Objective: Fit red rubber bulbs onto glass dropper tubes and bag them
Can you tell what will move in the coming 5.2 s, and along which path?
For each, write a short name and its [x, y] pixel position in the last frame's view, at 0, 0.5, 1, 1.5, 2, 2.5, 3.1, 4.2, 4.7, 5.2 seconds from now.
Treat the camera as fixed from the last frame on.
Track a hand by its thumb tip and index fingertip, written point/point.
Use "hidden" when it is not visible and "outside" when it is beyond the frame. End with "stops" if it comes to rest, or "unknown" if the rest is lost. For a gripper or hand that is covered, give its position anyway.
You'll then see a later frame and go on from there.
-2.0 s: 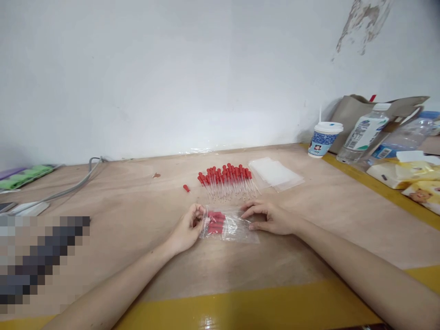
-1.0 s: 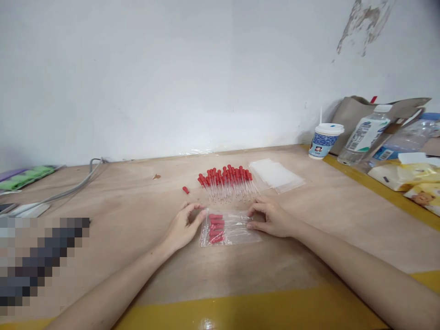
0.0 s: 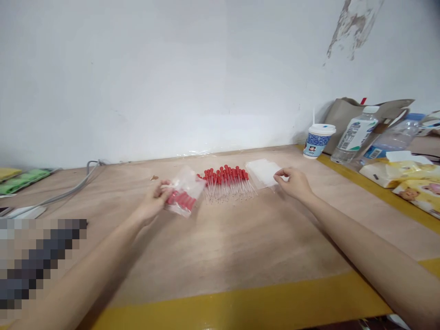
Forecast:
clear zip bag of red droppers: [184, 192] [166, 192] stops
clear zip bag: hidden [265, 172] [252, 188] [231, 215] [233, 224] [222, 238] [220, 228] [221, 219] [221, 216] [223, 214]
glass dropper with red bulb: [187, 195] [187, 195] [187, 195] [190, 193] [251, 198] [255, 200] [252, 203] [227, 218] stops
left hand: [177, 189]/[173, 187] [158, 194]/[154, 187] [193, 196]/[184, 202] [190, 200]/[187, 206] [232, 229]/[230, 213] [218, 244]/[227, 220] [214, 238]/[223, 222] [212, 231]/[221, 216] [210, 229]/[219, 218] [210, 228]/[217, 218]

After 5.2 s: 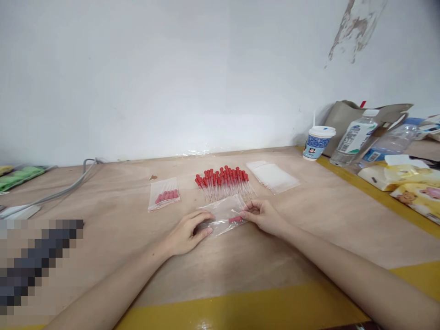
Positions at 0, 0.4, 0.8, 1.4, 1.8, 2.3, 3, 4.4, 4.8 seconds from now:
glass dropper with red bulb: hidden hidden hidden [265, 189] [251, 202] [240, 215] [228, 220] stops
glass dropper with red bulb: hidden hidden hidden hidden hidden hidden hidden [249, 205] [237, 213]
right hand: [238, 215]/[244, 215] [244, 186]/[245, 188] [224, 165]/[226, 167] [277, 167]/[275, 173] [262, 189]/[263, 193] [251, 215]/[250, 209] [247, 181]/[246, 182] [261, 195]/[263, 196] [249, 209]/[249, 208]

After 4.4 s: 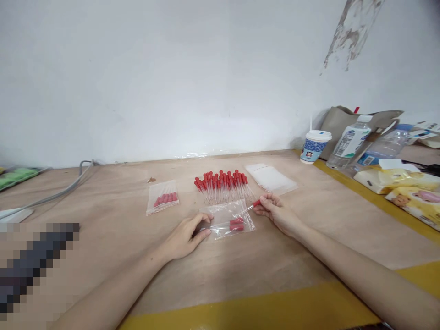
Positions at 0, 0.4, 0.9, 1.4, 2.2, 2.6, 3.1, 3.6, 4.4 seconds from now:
glass dropper with red bulb: [249, 208] [237, 217] [230, 218] [230, 220] [230, 220] [230, 220] hidden hidden hidden
glass dropper with red bulb: hidden hidden hidden hidden [261, 182] [254, 203] [237, 217] [229, 218] [229, 218]
left hand: [208, 230]/[210, 226] [208, 231]/[214, 219] [210, 230]/[216, 219] [210, 230]/[218, 221] stops
right hand: [260, 198]/[262, 200] [249, 212]/[249, 211] [251, 214]/[248, 201] [251, 191]/[250, 192] [265, 163]/[266, 167] [264, 191]/[267, 196] [248, 214]/[247, 212] [252, 197]/[251, 197] [256, 157]/[256, 162]

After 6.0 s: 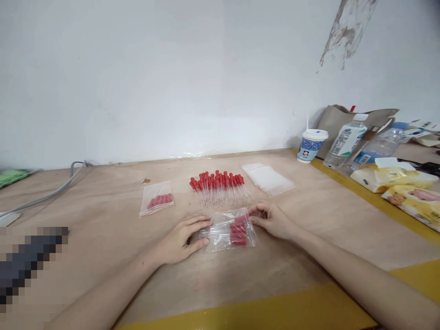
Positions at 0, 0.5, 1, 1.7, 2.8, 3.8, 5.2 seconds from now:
clear zip bag: [230, 229] [230, 229] [217, 239] [210, 238] [170, 193] stops
clear zip bag: hidden hidden hidden hidden [261, 176] [194, 204] [222, 226]
left hand: [206, 242]/[215, 223] [207, 242]/[216, 224] [196, 227]/[207, 217] [209, 251]/[230, 238] [169, 197]/[173, 194] [189, 203]/[191, 194] [217, 241]/[230, 226]
right hand: [248, 218]/[246, 217] [245, 213]/[247, 217] [241, 223]/[246, 233] [263, 199]/[264, 205] [268, 178]/[266, 179] [237, 192]/[234, 193] [261, 189]/[263, 195]

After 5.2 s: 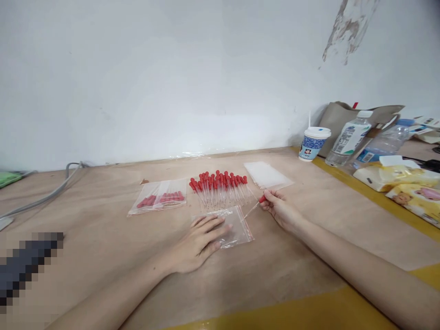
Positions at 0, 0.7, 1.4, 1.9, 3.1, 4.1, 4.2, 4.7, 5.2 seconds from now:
glass dropper with red bulb: [256, 206] [236, 228] [231, 232] [231, 240] stops
glass dropper with red bulb: hidden hidden hidden hidden [245, 217] [229, 233] stops
glass dropper with red bulb: hidden hidden hidden hidden [250, 187] [250, 187] [250, 187] [253, 181] [249, 206]
left hand: [219, 245]/[232, 228] [224, 245]/[235, 226] [212, 248]/[213, 238] [207, 243]/[220, 237] [209, 243]/[221, 225] stops
right hand: [263, 189]/[265, 195] [247, 232]/[247, 229] [248, 218]/[246, 225] [252, 195]/[252, 195] [252, 211]/[256, 210] [249, 205]/[249, 206] [251, 189]/[253, 191] [248, 178]/[253, 166] [252, 200]/[260, 193]

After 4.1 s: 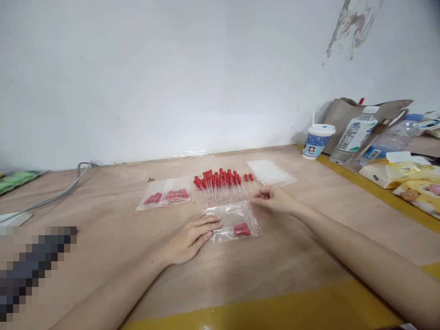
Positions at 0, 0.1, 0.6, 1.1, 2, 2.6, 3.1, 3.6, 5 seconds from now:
glass dropper with red bulb: [254, 184] [254, 184] [256, 179] [252, 202] [231, 222] [230, 224] [230, 224] [230, 224] hidden
glass dropper with red bulb: hidden hidden hidden hidden hidden [246, 184] [264, 198] [257, 200] [228, 217]
right hand: [252, 202]/[252, 203] [254, 187]/[257, 189] [252, 176]/[256, 164] [255, 197]/[263, 190] [250, 208]/[250, 213] [246, 185]/[244, 175] [263, 193]/[276, 187] [257, 200]/[267, 196] [248, 184]/[247, 185]

